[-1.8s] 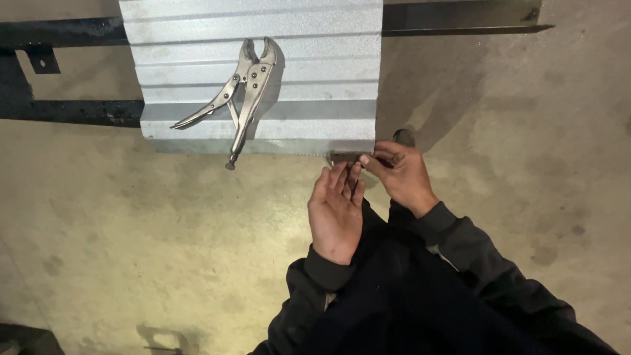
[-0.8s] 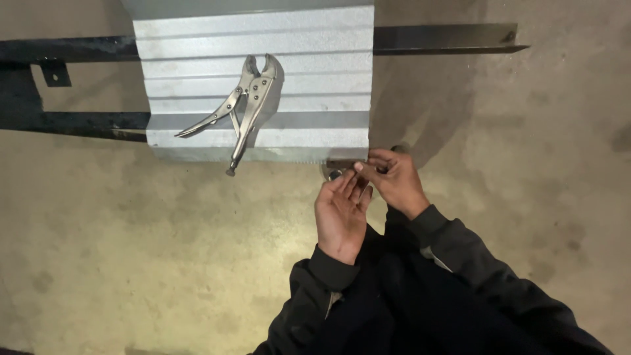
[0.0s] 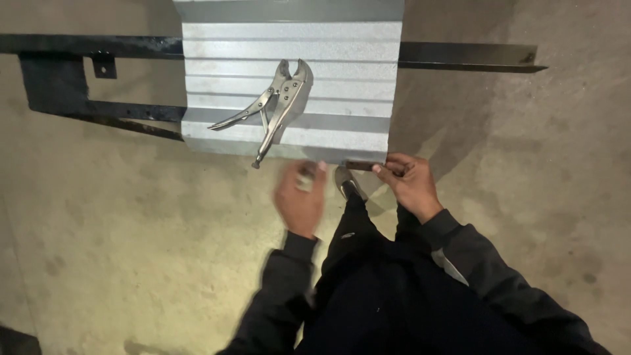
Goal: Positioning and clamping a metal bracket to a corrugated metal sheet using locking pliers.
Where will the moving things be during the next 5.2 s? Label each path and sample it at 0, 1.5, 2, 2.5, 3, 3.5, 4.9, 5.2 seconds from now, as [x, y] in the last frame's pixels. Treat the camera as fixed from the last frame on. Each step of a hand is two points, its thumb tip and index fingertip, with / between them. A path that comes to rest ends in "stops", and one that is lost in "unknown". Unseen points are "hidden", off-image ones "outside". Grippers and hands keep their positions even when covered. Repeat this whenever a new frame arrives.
silver locking pliers: [275, 106] [359, 192] [363, 190] [360, 190] [361, 189] [363, 185] [359, 195] [360, 195]
small flat metal bracket: [363, 166] [366, 167] [365, 169] [365, 167] [364, 166] [366, 160] [371, 176] [368, 174]
left hand: [327, 160]/[310, 157] [368, 201]/[366, 177] [373, 199]/[367, 175] [367, 201]/[366, 182] [372, 196]/[370, 198] [369, 197]/[369, 196] [361, 219]/[354, 222] [362, 217]/[362, 221]
right hand: [377, 169]/[380, 163] [378, 172]/[382, 162] [377, 171]/[380, 161] [376, 172]/[380, 161] [377, 170]/[380, 161] [379, 164]/[384, 158] [345, 154]/[321, 139] [340, 158]/[319, 131]

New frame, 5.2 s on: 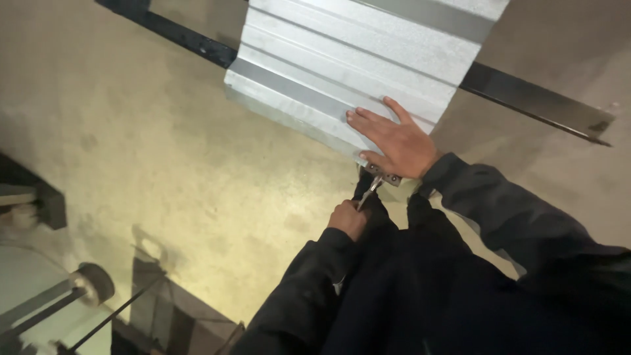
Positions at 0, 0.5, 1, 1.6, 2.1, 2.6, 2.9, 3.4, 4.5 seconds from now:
silver locking pliers: [368, 194] [363, 205] [362, 204] [358, 205] [355, 194] [362, 202] [359, 198] [356, 195] [326, 207]
small flat metal bracket: [383, 175] [376, 185] [370, 183] [366, 182] [369, 177] [369, 179] [371, 176] [375, 178] [361, 192]
left hand: [363, 214]/[362, 217] [366, 215]/[365, 221] [362, 221]/[364, 209] [353, 223]/[357, 200] [348, 212]/[337, 204] [364, 224]/[364, 210] [360, 218]/[356, 206] [354, 214]/[340, 214] [307, 241]/[305, 229]
right hand: [360, 155]/[348, 123] [393, 193]/[399, 189] [386, 184]/[393, 187] [384, 182]/[390, 187] [384, 178]/[390, 184] [384, 183]/[391, 188] [389, 183]/[397, 190] [386, 183]/[392, 186] [372, 195]/[375, 194]

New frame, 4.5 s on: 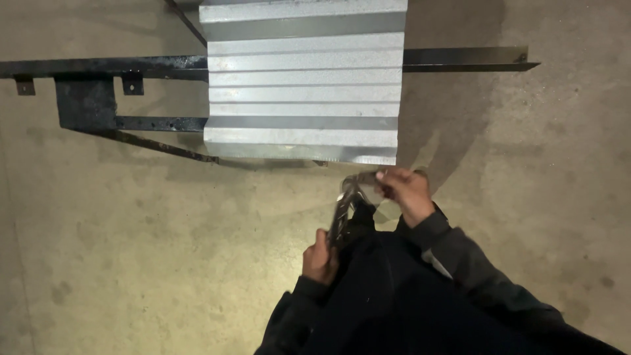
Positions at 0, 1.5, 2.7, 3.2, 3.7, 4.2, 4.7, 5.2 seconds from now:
silver locking pliers: [341, 213] [319, 223] [334, 247] [337, 195] [319, 189] [320, 191] [321, 191] [326, 191]
small flat metal bracket: [370, 178] [389, 224] [416, 199] [361, 204] [347, 183] [347, 179] stops
left hand: [334, 251]/[329, 239] [346, 259]/[321, 218] [339, 243]/[350, 228] [351, 204]/[350, 201] [334, 185]/[335, 180] [334, 182]/[326, 173] [336, 180]/[327, 171] [342, 182]/[336, 175]
right hand: [380, 176]/[383, 176] [390, 203]/[383, 211] [411, 183]/[411, 198] [372, 195]/[366, 197] [357, 182]/[359, 180] [362, 177]/[357, 178] [359, 172]/[356, 178] [360, 169]/[358, 174]

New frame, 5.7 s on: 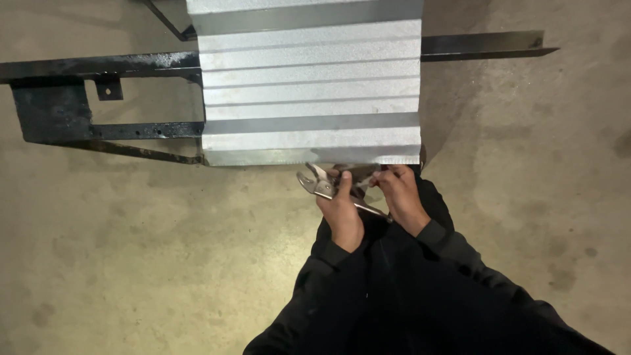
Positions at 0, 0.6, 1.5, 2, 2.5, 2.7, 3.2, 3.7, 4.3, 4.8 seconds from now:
silver locking pliers: [330, 191] [332, 187] [331, 193] [327, 181] [330, 182] [325, 186] [360, 197] [357, 190] stops
left hand: [348, 172]/[339, 170] [348, 168]/[338, 168] [356, 183]/[349, 179] [347, 167]/[336, 165] [347, 166]/[335, 164] [346, 167]/[334, 167] [372, 221]/[357, 191] [367, 204]/[355, 177] [365, 205]/[355, 180] [365, 200]/[355, 175]
right hand: [378, 171]/[375, 166] [372, 161]/[372, 172] stops

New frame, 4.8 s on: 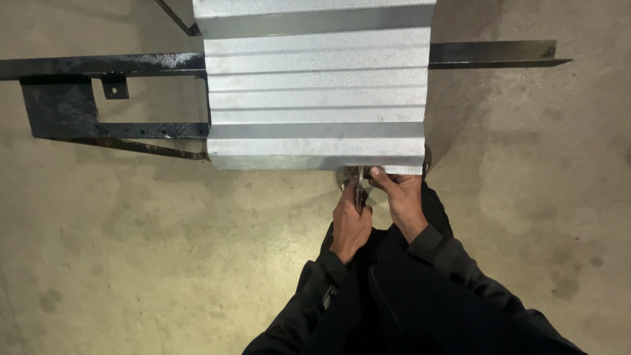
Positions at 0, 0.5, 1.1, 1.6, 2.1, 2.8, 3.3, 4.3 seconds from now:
left hand: [366, 206]/[356, 179] [367, 209]/[356, 178] [367, 206]/[361, 186] [364, 198]/[360, 186] [364, 196]/[359, 186] [361, 205]/[356, 213] [359, 214]/[350, 217] [373, 197]/[368, 197]
right hand: [373, 167]/[375, 166] [372, 167]/[373, 170] [373, 168]/[373, 172] [371, 169]/[372, 174] [376, 184]/[377, 189] [352, 157]/[339, 135] [361, 157]/[350, 133] [393, 166]/[392, 169]

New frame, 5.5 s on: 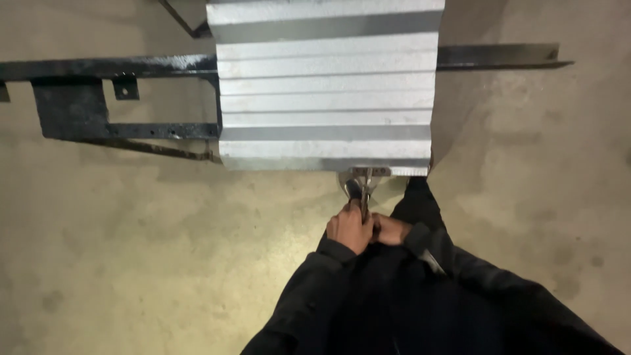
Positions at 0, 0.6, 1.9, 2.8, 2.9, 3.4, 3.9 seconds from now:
silver locking pliers: [365, 199] [364, 198] [329, 214] [330, 215] [330, 217] [316, 217] [314, 210]
small flat metal bracket: [371, 172] [369, 172] [389, 194] [400, 200] [398, 197] [390, 205] [345, 182]
left hand: [371, 219]/[358, 211] [374, 212]/[360, 216] [342, 224]/[331, 235] [344, 226]/[329, 241] [343, 225]/[329, 242] [336, 233]/[324, 246] [335, 225]/[332, 209]
right hand: [368, 243]/[361, 230] [382, 191]/[372, 175] [393, 162]/[387, 187] [400, 168]/[397, 173] [400, 160]/[393, 172] [391, 194]/[388, 201] [350, 188]/[353, 192]

